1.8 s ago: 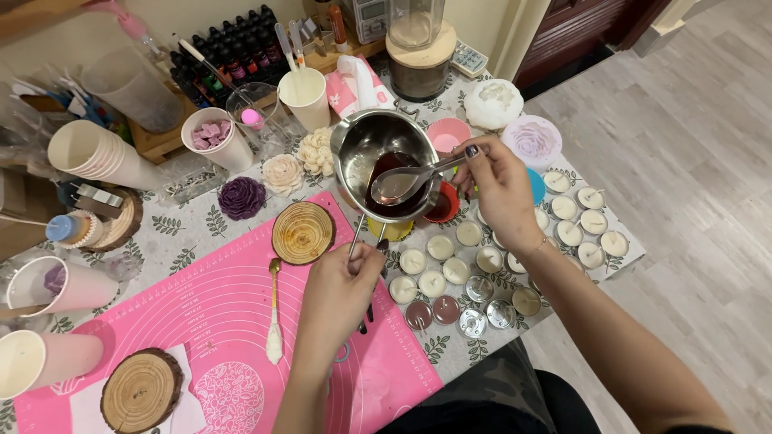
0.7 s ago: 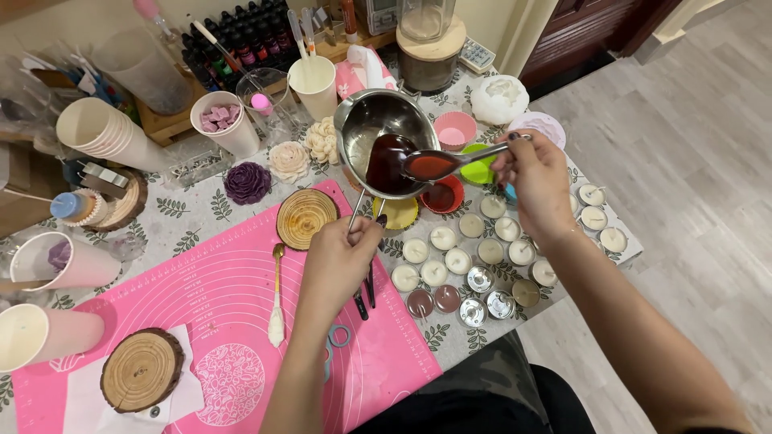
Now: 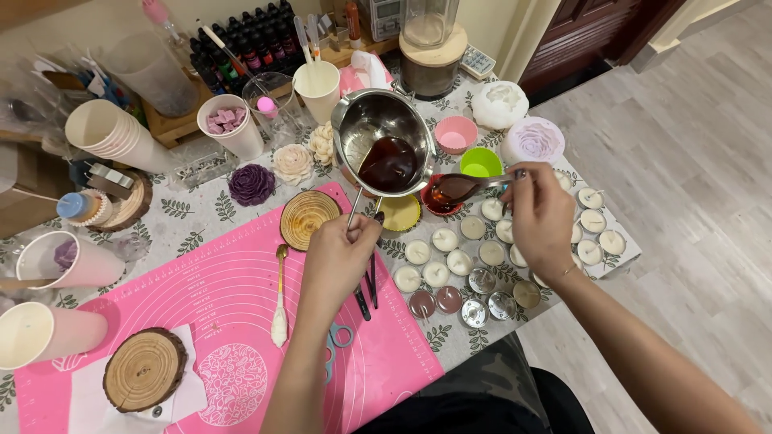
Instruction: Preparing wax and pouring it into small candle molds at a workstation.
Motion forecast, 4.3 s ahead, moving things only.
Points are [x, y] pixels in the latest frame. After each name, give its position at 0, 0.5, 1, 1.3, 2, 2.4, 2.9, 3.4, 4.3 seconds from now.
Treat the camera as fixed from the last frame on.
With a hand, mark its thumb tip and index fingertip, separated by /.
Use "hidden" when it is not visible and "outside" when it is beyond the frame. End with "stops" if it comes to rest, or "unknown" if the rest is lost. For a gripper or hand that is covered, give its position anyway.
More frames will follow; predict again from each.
stainless steel melting pot: [382, 142] [378, 144] [389, 149] [390, 150] [392, 149] [388, 147] [388, 147] [387, 148] [404, 148]
steel soup spoon: [480, 183] [490, 175] [434, 166] [432, 169] [441, 166] [485, 176] [489, 177] [494, 179] [436, 171]
left hand: [374, 224]/[372, 240] [372, 225]/[369, 243] [378, 232]/[374, 247] [380, 233]/[376, 248] [384, 232]/[378, 247] [383, 230]/[376, 247] [382, 231]/[376, 249] [382, 231]/[376, 247] [393, 232]/[386, 246]
right hand: [522, 175]/[511, 175] [535, 169]/[525, 168] [485, 153]/[472, 154] [475, 160]/[462, 159] [489, 154]/[479, 155] [539, 162]/[525, 163] [530, 165]/[519, 166] [521, 189]/[514, 180] [478, 154]/[465, 158]

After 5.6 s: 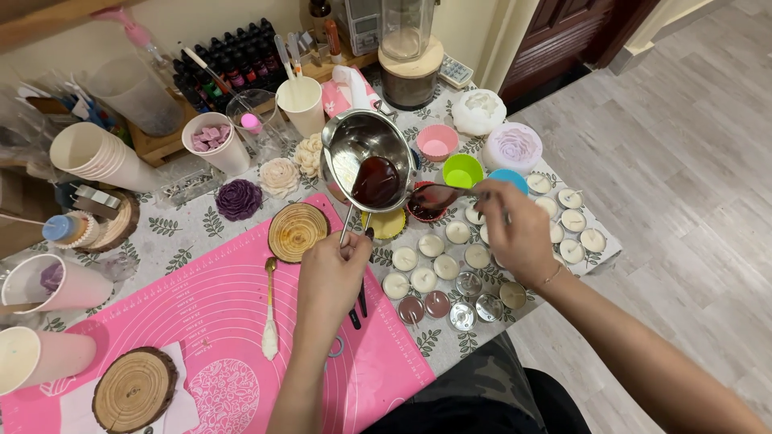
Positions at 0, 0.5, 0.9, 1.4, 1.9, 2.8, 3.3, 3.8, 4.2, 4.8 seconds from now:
stainless steel melting pot: [368, 160] [368, 158] [375, 163] [377, 162] [368, 162] [368, 165] [372, 162] [380, 165] [384, 164] [364, 162]
steel soup spoon: [460, 193] [430, 165] [413, 175] [414, 182] [462, 177] [449, 203] [465, 156] [418, 176] [420, 181] [457, 176]
left hand: [365, 240]/[361, 255] [366, 241]/[362, 256] [369, 243]/[364, 256] [371, 244]/[365, 258] [367, 245]/[362, 259] [367, 248]/[365, 263] [370, 247]/[367, 263] [376, 248]/[368, 260] [381, 248]/[373, 258] [366, 245]/[360, 263]
right hand: [493, 194]/[484, 185] [480, 160]/[468, 155] [451, 154]/[440, 158] [454, 162]/[444, 163] [507, 160]/[495, 163] [475, 215]/[467, 203] [519, 143]/[507, 144] [457, 153]/[447, 156] [457, 160]/[448, 163] [501, 156]/[490, 158]

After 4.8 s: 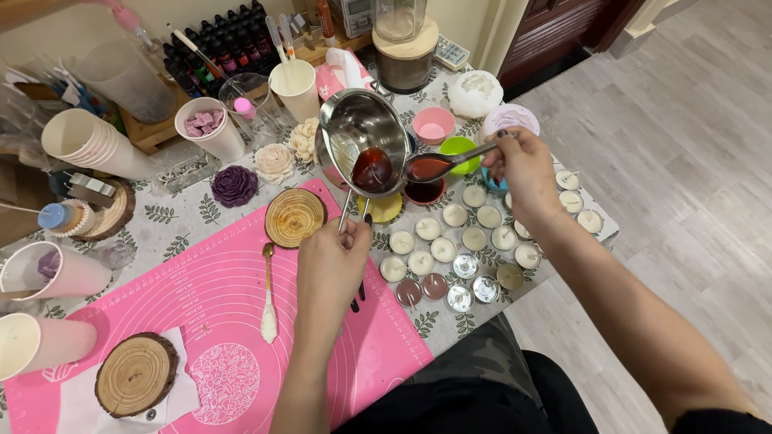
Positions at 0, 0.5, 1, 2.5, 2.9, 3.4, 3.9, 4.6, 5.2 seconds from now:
stainless steel melting pot: [363, 142] [362, 142] [362, 143] [376, 145] [376, 145] [379, 148] [354, 142] stops
steel soup spoon: [457, 158] [470, 163] [459, 165] [421, 159] [421, 160] [428, 149] [474, 158] [453, 163] [461, 150]
right hand: [502, 137]/[490, 140] [516, 139]/[503, 144] [498, 157]/[490, 154] [461, 136]/[452, 141] [459, 135]/[451, 138] [475, 129]/[463, 132] [521, 136]/[510, 141] [490, 151]/[485, 148] [491, 157]/[484, 147]

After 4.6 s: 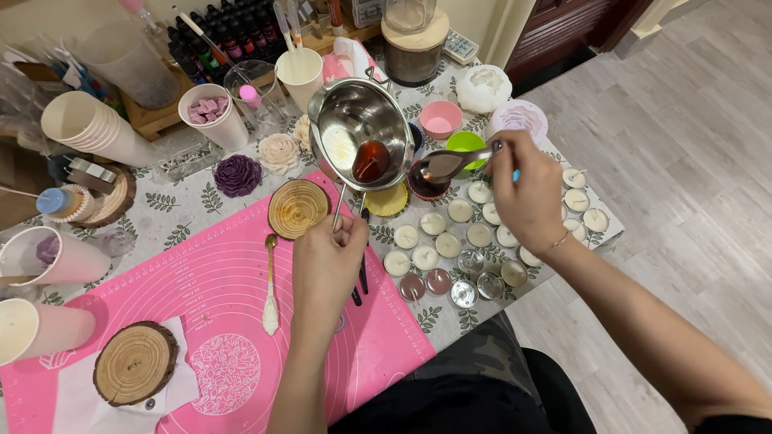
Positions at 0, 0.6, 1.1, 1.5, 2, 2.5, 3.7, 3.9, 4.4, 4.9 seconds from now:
stainless steel melting pot: [361, 134] [361, 136] [377, 139] [381, 132] [387, 134] [384, 138] [351, 139] [351, 140] [351, 142] [342, 142]
steel soup spoon: [463, 158] [473, 144] [417, 145] [427, 132] [430, 154] [432, 147] [474, 155] [473, 154] [478, 151] [484, 152]
left hand: [362, 221]/[355, 245] [362, 223]/[355, 245] [371, 229]/[366, 245] [374, 227]/[365, 243] [381, 225]/[371, 239] [378, 227]/[373, 242] [350, 228]/[349, 244] [350, 228]/[348, 245] [350, 231]/[347, 247] [343, 231]/[342, 247]
right hand: [501, 146]/[496, 144] [502, 153]/[496, 142] [455, 136]/[447, 130] [471, 127]/[461, 123] [471, 135]/[460, 135] [481, 127]/[469, 130] [523, 134]/[510, 139] [522, 132]/[509, 137] [527, 134]/[516, 137] [536, 133]/[523, 137]

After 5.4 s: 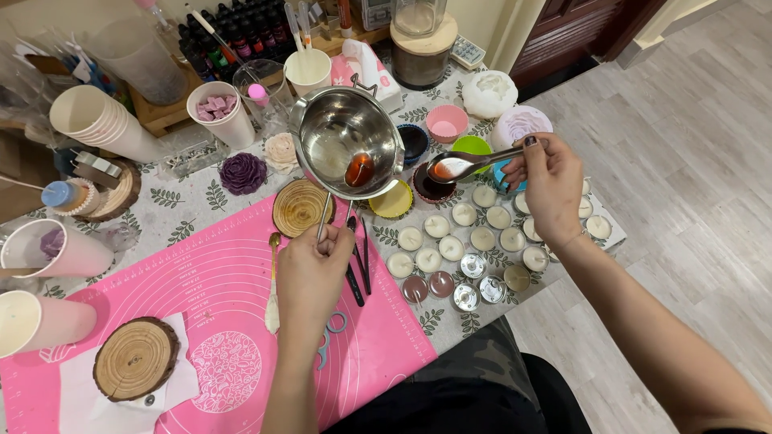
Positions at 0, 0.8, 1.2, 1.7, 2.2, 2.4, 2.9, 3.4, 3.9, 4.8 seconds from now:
stainless steel melting pot: [349, 142] [371, 154] [369, 195] [372, 212] [392, 213] [402, 211] [435, 213] [451, 222] [450, 222] [461, 227]
steel soup spoon: [481, 160] [519, 184] [534, 266] [526, 272] [520, 282] [520, 283] [544, 270] [529, 245] [497, 245] [508, 225]
left hand: [347, 231]/[345, 248] [357, 252]/[354, 270] [356, 294]/[354, 313] [360, 310]/[359, 330] [375, 314]/[370, 330] [382, 310]/[374, 326] [395, 306]/[382, 314] [406, 313]/[393, 315] [406, 312]/[394, 311] [413, 314]/[401, 313]
right hand: [532, 140]/[518, 146] [577, 172]/[561, 174] [591, 260]/[574, 260] [582, 276]/[570, 273] [562, 301]/[556, 295] [567, 296]/[559, 290] [612, 273]/[593, 270] [601, 238]/[588, 235] [538, 208]/[530, 216] [545, 186]/[537, 200]

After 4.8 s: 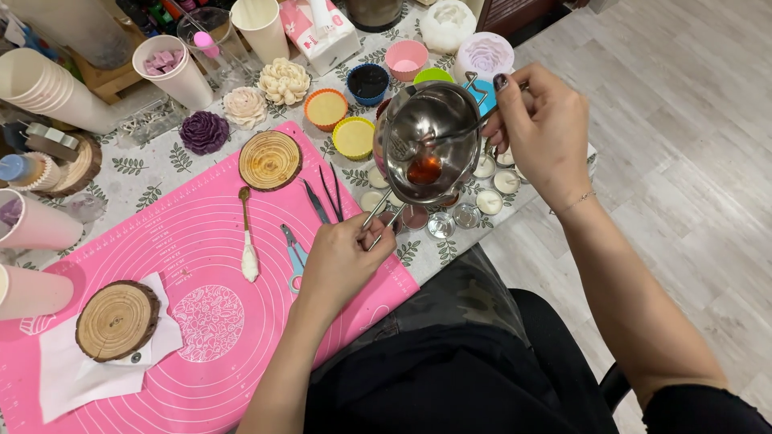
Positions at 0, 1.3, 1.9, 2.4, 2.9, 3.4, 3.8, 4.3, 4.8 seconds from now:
stainless steel melting pot: [428, 142] [433, 153] [438, 152] [443, 151] stops
steel soup spoon: [472, 130] [481, 135] [489, 137] [496, 137] [500, 139] [502, 139] [509, 141] [521, 147] [515, 147]
right hand: [502, 81]/[497, 101] [535, 93]/[527, 109] [542, 100]/[532, 112] [551, 103]/[541, 116] [555, 107]/[544, 121] [559, 108]/[547, 121] [560, 121]/[550, 128] [568, 130]/[556, 136] [564, 133]/[553, 138]

